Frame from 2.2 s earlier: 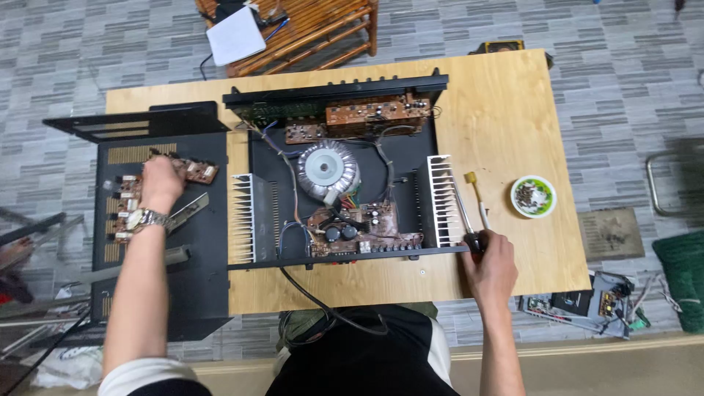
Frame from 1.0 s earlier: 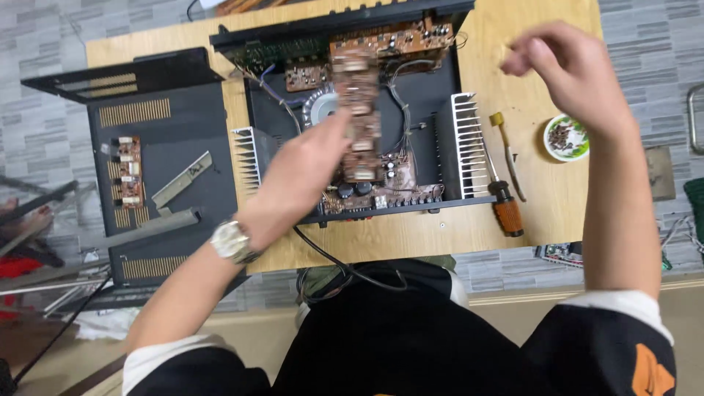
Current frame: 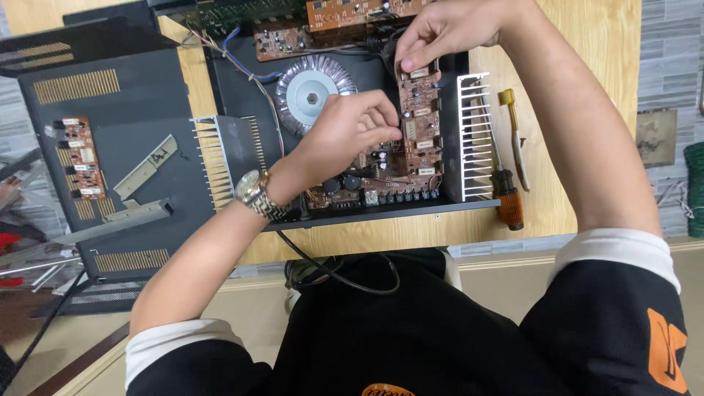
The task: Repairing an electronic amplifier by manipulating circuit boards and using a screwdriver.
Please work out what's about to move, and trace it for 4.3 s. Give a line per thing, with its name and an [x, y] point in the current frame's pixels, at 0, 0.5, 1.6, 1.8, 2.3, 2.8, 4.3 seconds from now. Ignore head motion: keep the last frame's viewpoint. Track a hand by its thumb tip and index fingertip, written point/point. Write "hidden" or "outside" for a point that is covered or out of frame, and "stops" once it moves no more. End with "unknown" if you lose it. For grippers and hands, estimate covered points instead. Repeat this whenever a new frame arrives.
long brown circuit board: [420, 123] [418, 131] [423, 147] [423, 152] [429, 153] stops
left hand: [403, 135]/[394, 131] [414, 127]/[417, 124] [434, 128]/[424, 121] [432, 131]/[424, 123] [438, 139]/[431, 127] stops
right hand: [404, 71]/[406, 82] [402, 85]/[398, 96] [406, 92]/[403, 106] [407, 95]/[406, 105] [411, 104]/[413, 115] [411, 101]/[404, 113] [416, 99]/[408, 110]

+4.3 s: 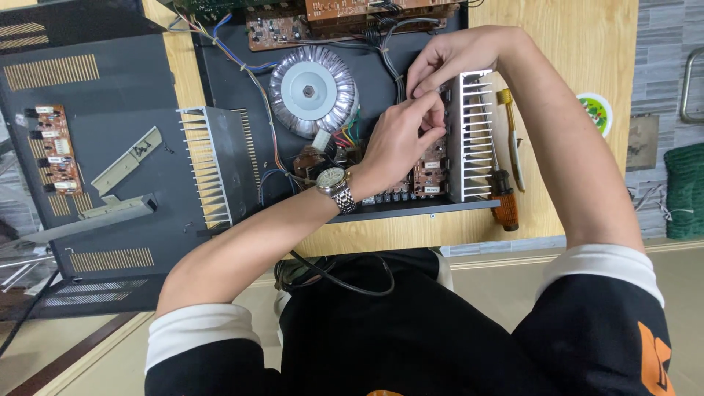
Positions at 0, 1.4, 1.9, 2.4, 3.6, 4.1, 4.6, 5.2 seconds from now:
left hand: [446, 133]/[438, 126] [444, 127]/[430, 129] [441, 123]/[426, 139] stops

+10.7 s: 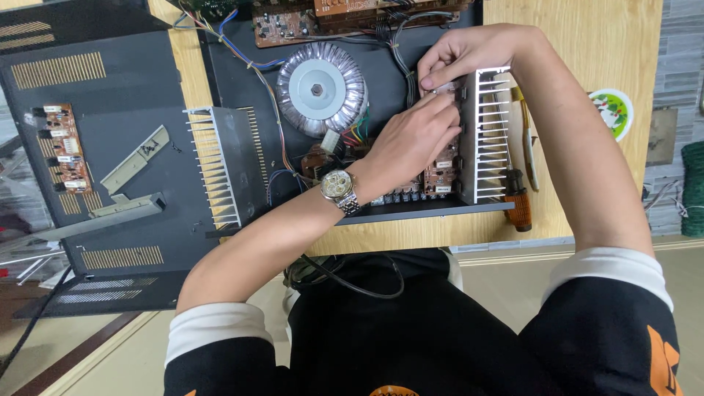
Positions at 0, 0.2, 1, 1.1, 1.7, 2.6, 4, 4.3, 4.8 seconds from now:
long brown circuit board: [444, 154] [444, 154] [445, 153] [443, 155] [443, 157] [444, 155] [444, 150] [452, 129] [448, 136]
left hand: [459, 130]/[445, 132] [451, 133]/[452, 131] [458, 130]/[447, 131] [455, 131]/[448, 130] [456, 132]/[447, 132] [460, 130]/[454, 130] [458, 144]/[456, 121] [370, 89]/[376, 91] [140, 167]/[157, 156]
right hand: [424, 88]/[433, 101] [426, 89]/[432, 103] [423, 88]/[433, 102] [422, 89]/[431, 101] [418, 79]/[408, 88] [419, 73]/[424, 81] [426, 73]/[440, 84] [433, 68]/[435, 81] [423, 66]/[441, 82]

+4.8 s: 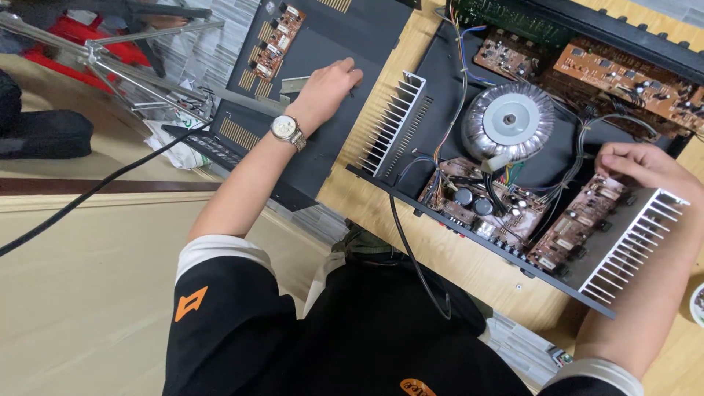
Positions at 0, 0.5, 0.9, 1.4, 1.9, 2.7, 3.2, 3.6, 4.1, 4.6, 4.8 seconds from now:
long brown circuit board: [576, 223] [576, 225] [578, 220] [585, 223] [599, 214] [597, 211] stops
left hand: [328, 87]/[347, 87] [337, 86]/[350, 81] [347, 69]/[346, 70] [555, 225]/[549, 233] [569, 234]/[573, 245] [573, 232]/[577, 240] [582, 243]/[578, 239] [579, 230]/[576, 233] [576, 249]/[573, 241] stops

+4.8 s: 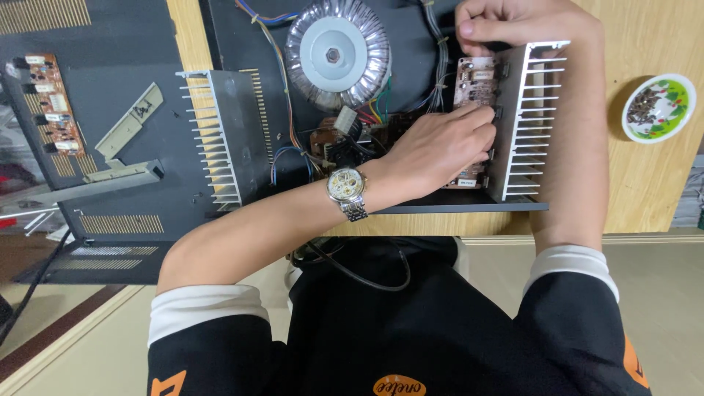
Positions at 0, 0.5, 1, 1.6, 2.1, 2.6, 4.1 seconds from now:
left hand: [482, 156]/[472, 148] [485, 154]/[471, 151] [487, 157]/[474, 149] [493, 156]/[476, 154] [481, 149]/[477, 156] [486, 158]/[477, 147] [480, 157]/[469, 165]
right hand: [456, 33]/[474, 50] [458, 31]/[474, 49] [456, 31]/[461, 52] [458, 26]/[451, 43] stops

